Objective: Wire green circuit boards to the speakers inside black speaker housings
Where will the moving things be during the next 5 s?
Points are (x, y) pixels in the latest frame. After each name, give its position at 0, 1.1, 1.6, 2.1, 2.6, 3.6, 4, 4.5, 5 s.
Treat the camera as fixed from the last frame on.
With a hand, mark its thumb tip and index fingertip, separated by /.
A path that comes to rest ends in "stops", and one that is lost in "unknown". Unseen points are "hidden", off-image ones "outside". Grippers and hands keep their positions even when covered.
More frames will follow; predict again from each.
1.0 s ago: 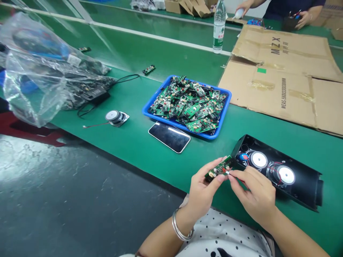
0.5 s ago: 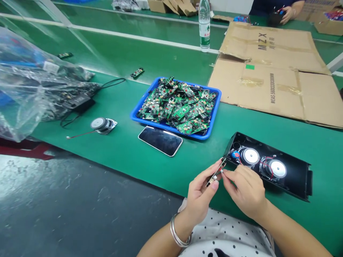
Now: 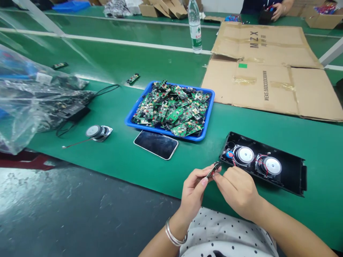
green circuit board: (212, 171) (253, 165) (251, 157) (254, 163) (251, 162) (243, 155) (244, 152) (253, 159) (253, 162)
left hand: (207, 178)/(209, 173) (251, 168)/(248, 159) (252, 164)/(248, 155) (255, 168)/(256, 162) (254, 167)/(260, 160) (247, 158)/(242, 155) (246, 156)/(243, 152) (255, 163)/(254, 158) (255, 167)/(257, 162)
right hand: (217, 181)/(212, 179) (273, 159)/(269, 158) (269, 160)/(262, 159) (264, 162)/(259, 165) (263, 164)/(260, 158) (259, 163)/(254, 150) (268, 160)/(267, 157) (264, 163)/(258, 163) (265, 163)/(260, 158)

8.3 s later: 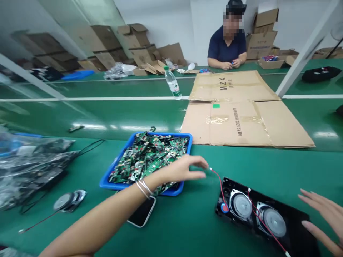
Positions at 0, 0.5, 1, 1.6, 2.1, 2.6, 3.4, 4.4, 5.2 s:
green circuit board: (151, 130) (161, 129) (170, 129) (172, 229) (185, 234) (189, 227) (197, 234) (207, 253) (241, 215)
left hand: (202, 172)/(205, 165) (162, 123)/(158, 123) (170, 130)/(173, 123) (176, 222)/(180, 208) (181, 227)/(193, 215) (189, 237)/(182, 222) (195, 247)/(192, 241) outside/(209, 228) (248, 224)/(244, 209)

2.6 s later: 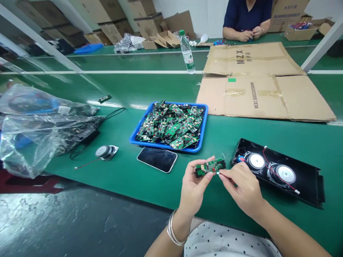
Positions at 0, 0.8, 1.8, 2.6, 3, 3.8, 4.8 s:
green circuit board: (210, 168) (220, 170) (231, 185) (274, 158) (276, 158) (276, 162) (263, 159)
left hand: (212, 172)/(205, 163) (218, 177)/(215, 173) (229, 188)/(226, 172) (265, 166)/(262, 156) (266, 166)/(266, 154) (264, 165)/(274, 160) (257, 164)/(260, 158)
right hand: (223, 174)/(220, 176) (226, 173)/(225, 176) (263, 179)/(260, 175) (280, 161)/(276, 163) (274, 165)/(268, 168) (272, 166)/(266, 165) (263, 165)/(258, 153)

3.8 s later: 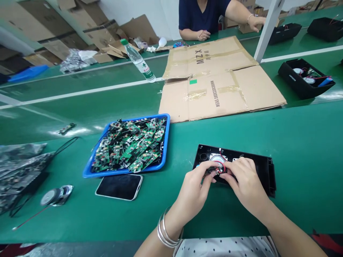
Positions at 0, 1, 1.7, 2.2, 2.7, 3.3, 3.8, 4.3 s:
green circuit board: (215, 171) (207, 170) (210, 162) (218, 166) (217, 170) (221, 169) (213, 167) (225, 171)
left hand: (215, 173)/(222, 166) (210, 173)/(211, 166) (212, 164)/(211, 156) (217, 171)/(215, 162) (218, 175)/(217, 169) (218, 174)/(216, 172) (214, 174)/(214, 166) (224, 161)/(219, 175)
right hand: (223, 172)/(221, 170) (219, 171)/(214, 158) (227, 170)/(222, 169) (230, 168)/(229, 171) (229, 168)/(229, 174) (227, 167)/(228, 165) (240, 176)/(245, 154) (238, 184)/(235, 161)

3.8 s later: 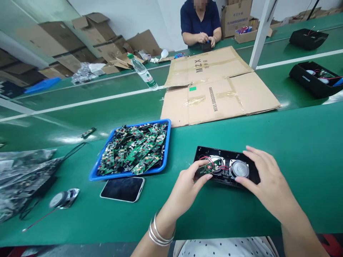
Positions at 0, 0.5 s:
green circuit board: (210, 168) (220, 170)
left hand: (211, 174)/(211, 166) (218, 161)/(215, 175)
right hand: (235, 175)/(240, 154) (236, 185)/(232, 162)

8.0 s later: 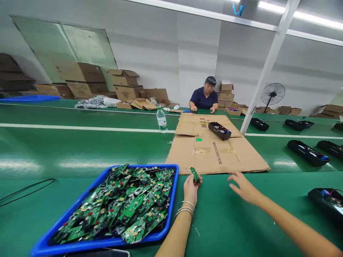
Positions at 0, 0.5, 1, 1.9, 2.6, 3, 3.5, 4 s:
black speaker housing: (220, 131) (217, 134) (215, 138) (238, 213) (242, 216) stops
green circuit board: (195, 176) (201, 174) (199, 174) (195, 172) (220, 190) (209, 180) (200, 186) (214, 193)
left hand: (195, 172)/(197, 175) (200, 171)/(202, 175) (199, 170)/(202, 173) (192, 168)/(196, 173) (222, 185)/(222, 190) (211, 180)/(210, 181) (201, 188)/(203, 177) (216, 194)/(221, 188)

